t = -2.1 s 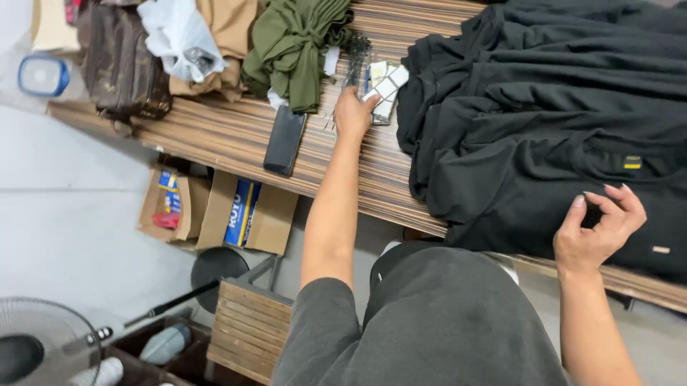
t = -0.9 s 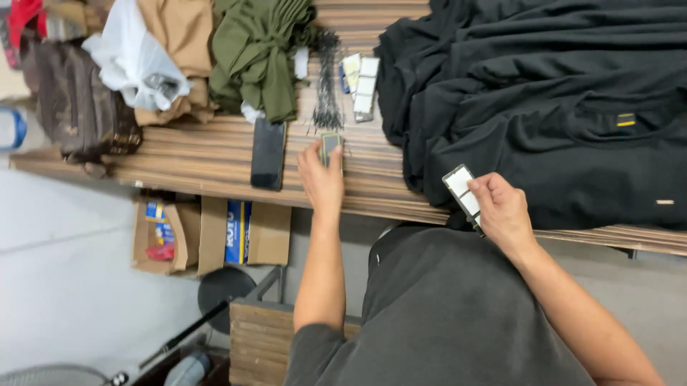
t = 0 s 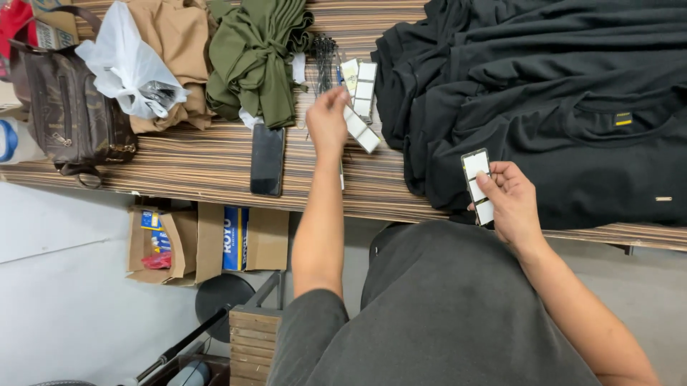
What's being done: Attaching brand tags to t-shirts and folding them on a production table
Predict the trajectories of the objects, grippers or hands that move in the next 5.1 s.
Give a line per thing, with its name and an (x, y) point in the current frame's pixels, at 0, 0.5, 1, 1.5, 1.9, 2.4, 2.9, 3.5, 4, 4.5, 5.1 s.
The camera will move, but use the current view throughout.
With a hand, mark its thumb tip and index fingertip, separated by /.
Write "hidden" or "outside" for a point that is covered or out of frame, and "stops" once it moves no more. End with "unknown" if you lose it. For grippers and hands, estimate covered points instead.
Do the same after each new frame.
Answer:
black hang tag with yellow border and barcode: (348, 163) (348, 163) (348, 163) (348, 163) (348, 163) (348, 163) (348, 163) (333, 162) (325, 162) (342, 176) (643, 259)
tag with three white stickers: (360, 129) (354, 111) (425, 168) (433, 168) (430, 170) (418, 157) (361, 122) (358, 160) stops
tag with three white stickers: (479, 187) (486, 189) (445, 216) (452, 167) (454, 161) (430, 150) (371, 115) (371, 155) stops
tag with three white stickers: hidden hidden hidden (451, 218) (456, 212) (451, 208) (470, 211) (459, 202) (459, 203) (481, 201) (514, 229)
left hand: (345, 93)/(341, 90) (352, 75)/(346, 66) (433, 123)/(423, 110) (445, 160)/(430, 161) (430, 148)/(432, 155) (413, 141)/(412, 137) (370, 104)/(355, 90) (352, 143)/(336, 132) (327, 157)/(316, 154) (308, 150)/(306, 153) (506, 205)/(497, 205)
right hand: (480, 173)/(483, 170) (487, 177)/(491, 175) (437, 201)/(430, 183) (446, 195)/(452, 211) (458, 187)/(463, 210) (453, 186)/(446, 192) (472, 195)/(465, 201) (462, 186)/(454, 198) (465, 181)/(459, 186) (483, 183)/(480, 185) (519, 198)/(517, 196)

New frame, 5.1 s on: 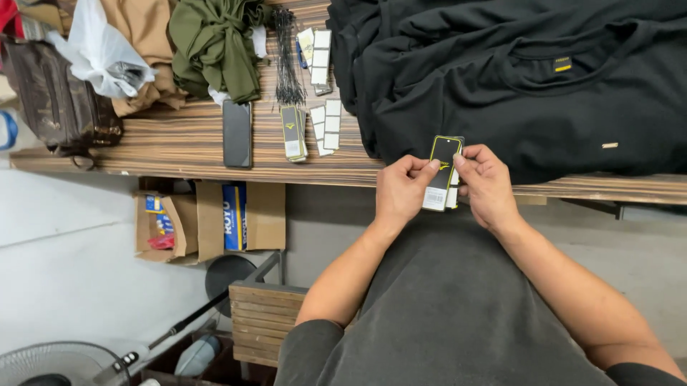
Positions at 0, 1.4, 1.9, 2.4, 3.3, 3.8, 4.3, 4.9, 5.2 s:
black hang tag with yellow border and barcode: (441, 173) (490, 195) (489, 198) (493, 208) outside outside outside outside outside
thin black tag fastener: hidden hidden hidden (441, 154) (613, 170) (587, 136) (624, 160) (602, 151) (615, 154)
left hand: (438, 163)/(433, 165) (242, 39)/(243, 45) (274, 64)/(274, 48) (432, 143)/(434, 144) (609, 176)/(610, 175) (585, 132)/(583, 131) (615, 168)/(628, 160) (597, 155)/(599, 147) (608, 156)/(611, 153)
right hand: (457, 157)/(457, 156) (467, 168)/(470, 164) (450, 165)/(466, 133) (447, 175)/(459, 157) (596, 175)/(593, 157) (654, 160)/(637, 160) (626, 155)/(608, 160) (625, 148)/(612, 157) (618, 147)/(607, 156)

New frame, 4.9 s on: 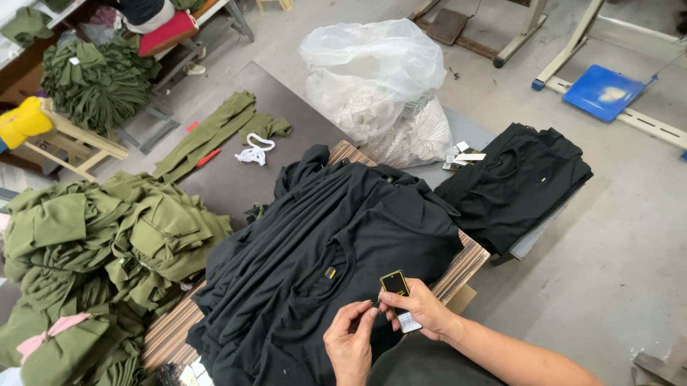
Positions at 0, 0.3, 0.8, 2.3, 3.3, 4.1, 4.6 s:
black hang tag with yellow border and barcode: (399, 299) (398, 300) (394, 300) (390, 316) (388, 312) (383, 316) (366, 309)
thin black tag fastener: (374, 306) (375, 306) hidden (372, 303) (372, 290) (370, 290) (340, 289)
left hand: (373, 310)/(370, 305) (373, 310)/(373, 307) (361, 296)/(360, 296) (370, 301)/(368, 299) (373, 304)/(372, 298) (363, 303)/(363, 296) (341, 294)/(340, 292)
right hand: (379, 296)/(384, 301) (378, 296)/(382, 302) (383, 281)/(383, 288) (379, 309)/(374, 325) (381, 297)/(357, 291) (373, 298)/(356, 278) (339, 286)/(333, 287)

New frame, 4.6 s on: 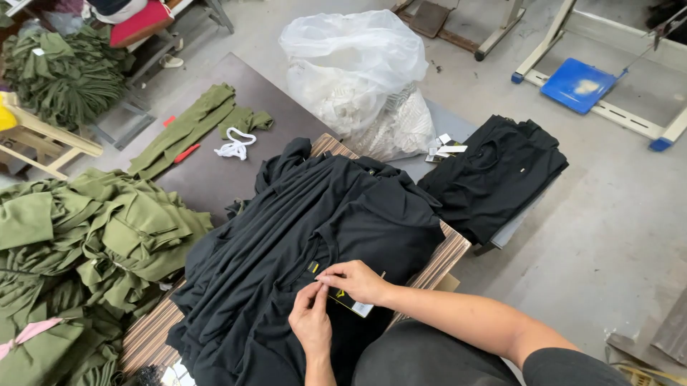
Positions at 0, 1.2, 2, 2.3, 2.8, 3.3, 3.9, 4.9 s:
black hang tag with yellow border and barcode: (350, 299) (340, 286) (350, 289) stops
thin black tag fastener: (323, 281) (316, 271) (318, 268) (319, 267) (313, 270) (313, 275) (315, 276) (320, 279)
left hand: (324, 286)/(323, 284) (308, 273)/(309, 279) (316, 267)/(313, 272) (315, 272)/(312, 279) (305, 275)/(308, 273) (301, 282)/(300, 280) (307, 285)/(305, 282) (313, 291)/(317, 289)
right hand: (322, 278)/(316, 279) (322, 268)/(317, 268) (325, 260)/(324, 258) (322, 257)/(321, 258) (317, 265)/(323, 260) (316, 262)/(322, 262) (319, 262)/(325, 265) (312, 256)/(323, 266)

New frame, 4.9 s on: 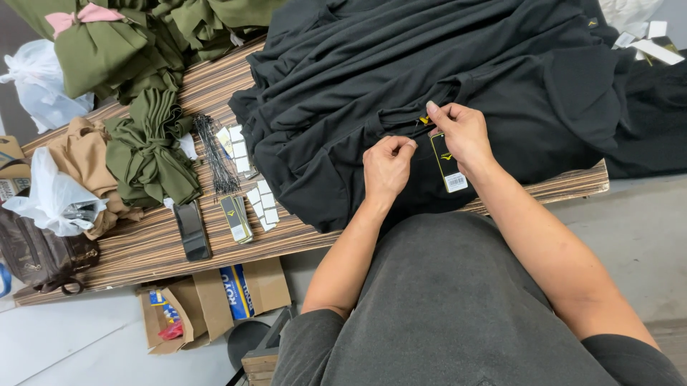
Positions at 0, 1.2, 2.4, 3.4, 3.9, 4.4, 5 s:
black hang tag with yellow border and barcode: (449, 163) (444, 167) (451, 180) stops
thin black tag fastener: (422, 134) (426, 116) hidden hidden hidden hidden hidden
black t-shirt with yellow neck label: (435, 157) (439, 152) (449, 156) stops
left hand: (410, 143)/(415, 144) (428, 111)/(425, 108) (449, 122)/(444, 123) (446, 119)/(442, 121) (447, 120)/(444, 122) (448, 122)/(444, 123) (443, 121)/(437, 126)
right hand: (428, 102)/(431, 120) (423, 119)/(427, 122) (425, 133)/(434, 135) (424, 133)/(430, 132) (422, 132)/(433, 135) (424, 133)/(432, 134) (438, 141)/(441, 117)

